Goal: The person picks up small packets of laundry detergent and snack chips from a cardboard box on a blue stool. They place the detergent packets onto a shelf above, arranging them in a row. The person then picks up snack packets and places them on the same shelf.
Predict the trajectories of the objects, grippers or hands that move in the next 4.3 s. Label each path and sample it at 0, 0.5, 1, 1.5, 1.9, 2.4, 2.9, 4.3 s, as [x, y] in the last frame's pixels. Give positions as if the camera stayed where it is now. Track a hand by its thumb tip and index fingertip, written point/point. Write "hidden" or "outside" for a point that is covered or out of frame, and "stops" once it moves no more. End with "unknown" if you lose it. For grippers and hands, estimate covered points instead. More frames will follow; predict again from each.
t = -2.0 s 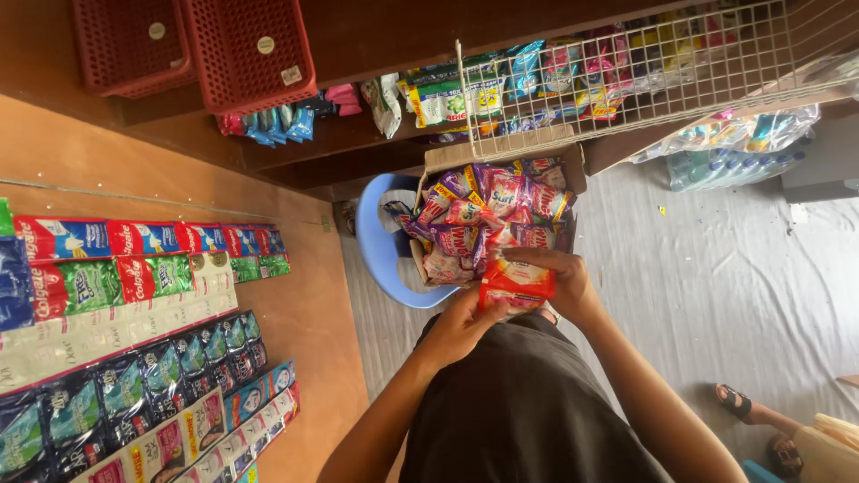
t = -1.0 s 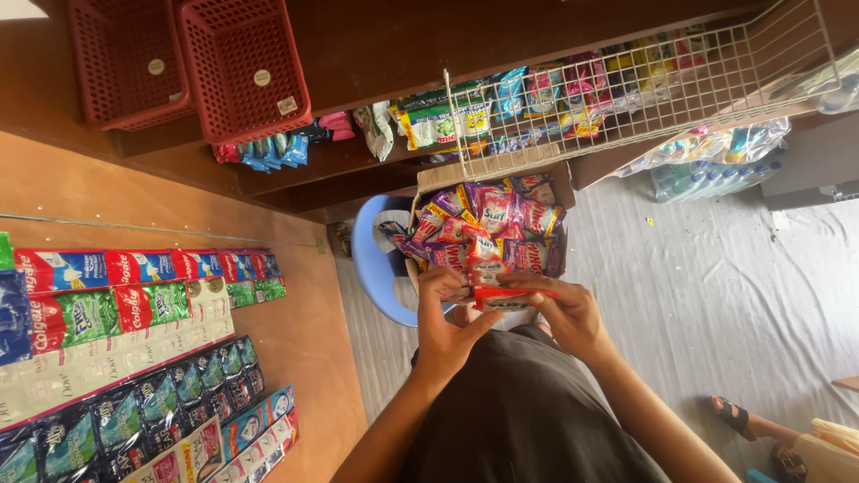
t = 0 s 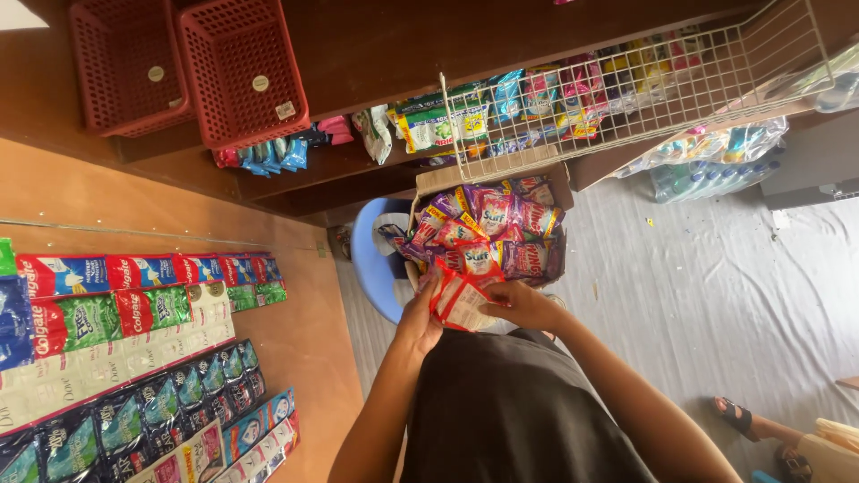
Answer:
red-orange Surf detergent sachet bunch: [463, 295] [453, 289] [458, 286] [492, 307] [487, 306] [493, 333] [516, 317] [477, 277]
left hand: [431, 277]/[442, 269] [423, 265]/[422, 254] [417, 252]/[417, 241] [500, 326]/[494, 299] [481, 287]/[473, 270] [497, 324]/[496, 307] [514, 329]/[513, 306] [466, 272]/[446, 250]
right hand: [481, 312]/[494, 309] [494, 342]/[491, 317] [497, 323]/[489, 301] [514, 286]/[502, 279] [529, 291]/[496, 266] [509, 308]/[500, 284] [504, 299]/[509, 260] [484, 318]/[506, 264]

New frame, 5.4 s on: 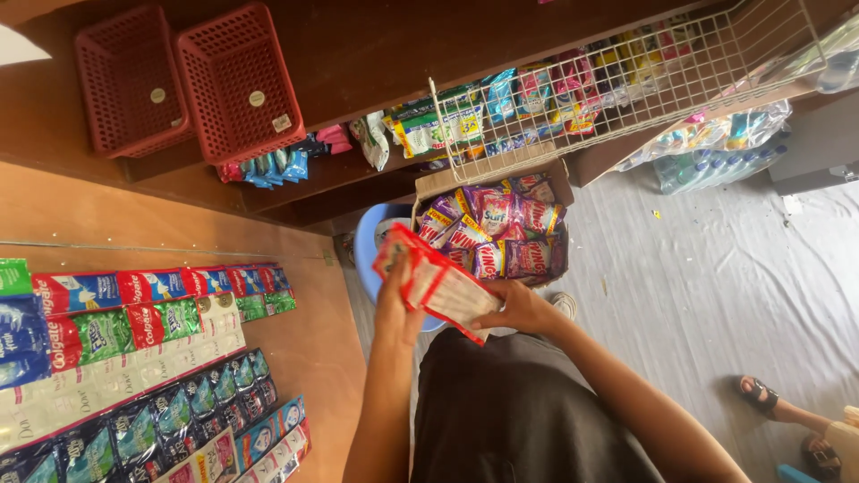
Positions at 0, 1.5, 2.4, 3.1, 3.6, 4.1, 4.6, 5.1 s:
red-orange Surf detergent sachet bunch: [436, 282] [451, 273] [497, 305] [497, 297] [507, 300] stops
left hand: [398, 258]/[411, 248] [426, 263]/[436, 244] [511, 329]/[510, 278] [499, 307]/[496, 277] [505, 314]/[506, 287] [509, 307]/[506, 279] stops
right hand: [474, 331]/[473, 307] [516, 313]/[514, 313] [539, 276]/[505, 247] [537, 268]/[519, 254] [532, 271]/[524, 244] [534, 275]/[548, 250] [535, 272]/[528, 267] [543, 283]/[533, 275]

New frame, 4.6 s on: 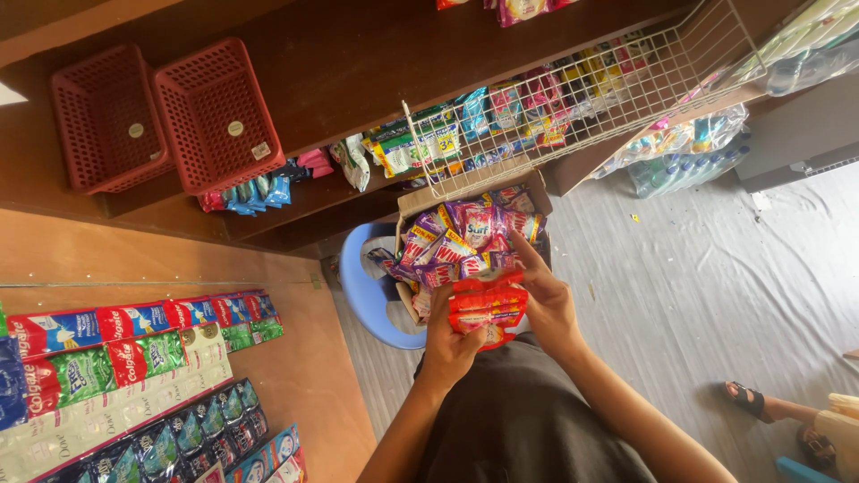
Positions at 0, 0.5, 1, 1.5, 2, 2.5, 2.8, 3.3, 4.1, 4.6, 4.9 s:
red-orange Surf detergent sachet bunch: [487, 307] [487, 307] [469, 295] [469, 269] [482, 292] [477, 290] [464, 276] [509, 289] [503, 298] [561, 278] [609, 273]
left hand: [488, 322]/[482, 295] [486, 320]/[484, 289] [457, 288]/[457, 273] [441, 277]/[452, 258] [459, 288]/[480, 269] [462, 300]/[476, 276] [454, 294]/[460, 268] [485, 320]/[470, 277] [481, 278]/[476, 257] [514, 282]/[533, 254] [578, 287]/[574, 264]
right hand: [510, 282]/[503, 278] [518, 293]/[508, 286] [490, 333]/[496, 265] [465, 313]/[515, 245] [477, 315]/[498, 242] [471, 286]/[489, 239] [490, 288]/[495, 228] [513, 288]/[529, 252] [530, 269]/[542, 227] [570, 302]/[565, 277] [634, 293]/[614, 266]

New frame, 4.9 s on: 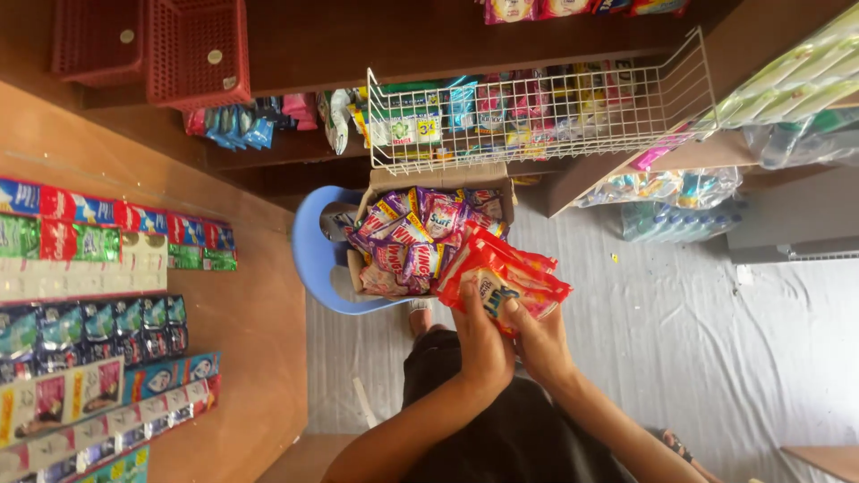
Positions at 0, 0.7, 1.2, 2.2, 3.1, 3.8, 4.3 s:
red-orange Surf detergent sachet bunch: [501, 282] [530, 294] [448, 146] [413, 109] [455, 41] [464, 38] hidden
left hand: [465, 286]/[475, 267] [550, 325]/[524, 262] [451, 157]/[454, 144] [397, 81]/[392, 77] [453, 37]/[450, 35] [472, 1]/[466, 7] [469, 28]/[465, 33]
right hand: [513, 305]/[511, 278] [528, 305]/[535, 271] [483, 120]/[502, 79] [428, 131]/[449, 99] [457, 38]/[463, 25] [463, 31]/[479, 19] [462, 18]/[472, 5]

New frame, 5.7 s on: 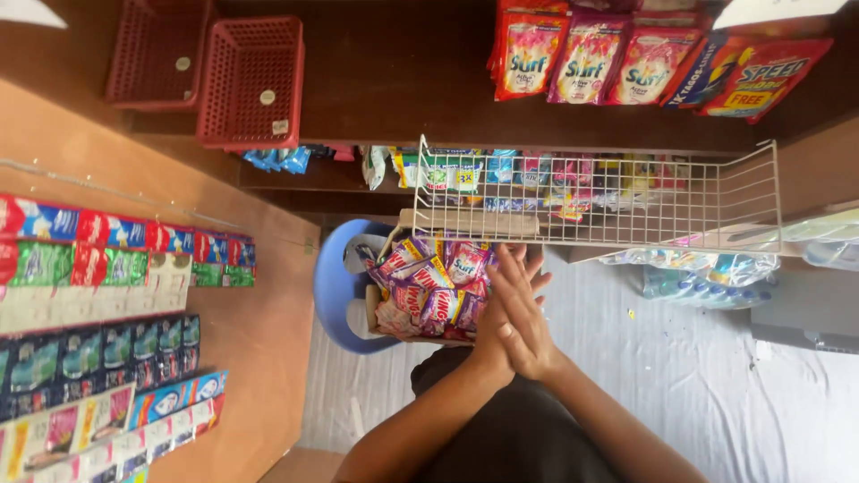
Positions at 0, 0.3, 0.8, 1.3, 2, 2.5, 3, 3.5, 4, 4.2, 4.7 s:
pink Surf detergent sachet strip: [466, 263] [466, 263] [466, 263] [466, 263] [478, 251] [484, 247] [473, 249] [442, 269] [381, 308] [387, 292] [455, 334]
left hand: [524, 278]/[532, 248] [510, 344]/[523, 321] [408, 332]/[414, 359] [400, 289]/[388, 272] [483, 254]/[470, 233] [483, 253]/[470, 248] [468, 255]/[465, 244] [435, 284]/[434, 266] [356, 322]/[349, 306] [346, 301]/[335, 289] [380, 280]/[381, 270]
right hand: [506, 322]/[495, 262] [527, 371]/[511, 319] [550, 363]/[553, 378] [515, 337]/[516, 323] [486, 329]/[483, 320] [496, 341]/[494, 327] [494, 347]/[490, 337] [467, 329]/[475, 307] [435, 306]/[474, 267] [455, 320]/[459, 293] [538, 387]/[534, 377]

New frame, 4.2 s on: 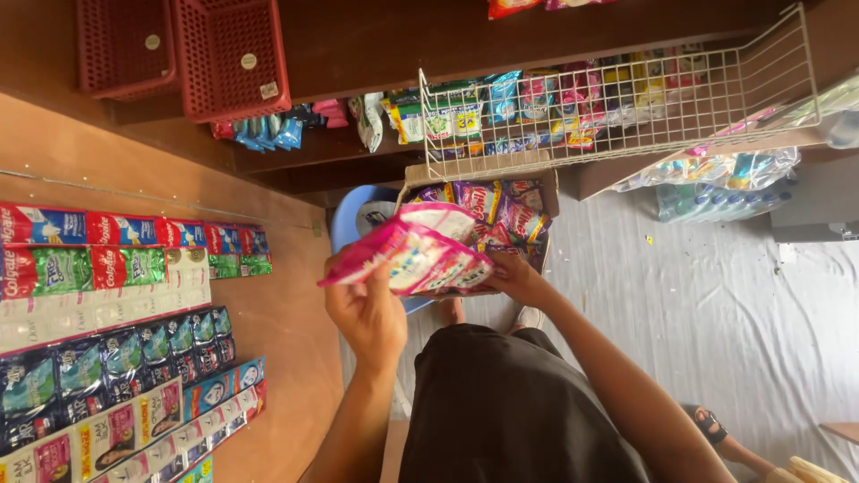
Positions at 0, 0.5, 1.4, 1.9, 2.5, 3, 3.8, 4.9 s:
pink Surf detergent sachet strip: [419, 258] [495, 290] [537, 294] [540, 291] [546, 292] [554, 298] [557, 292] [550, 315]
left hand: [387, 266]/[373, 255] [408, 249]/[406, 239] [526, 309]/[546, 270] [525, 302]/[536, 265] [564, 322]/[562, 288] [557, 290]/[562, 296] [551, 298]/[555, 261] [542, 316]/[545, 277]
right hand: [486, 281]/[485, 255] [586, 330]/[579, 321] [549, 309]/[537, 270] [571, 324]/[567, 292] [579, 299]/[572, 288] [584, 293]/[583, 292] [571, 296]/[578, 294] [553, 322]/[546, 317]

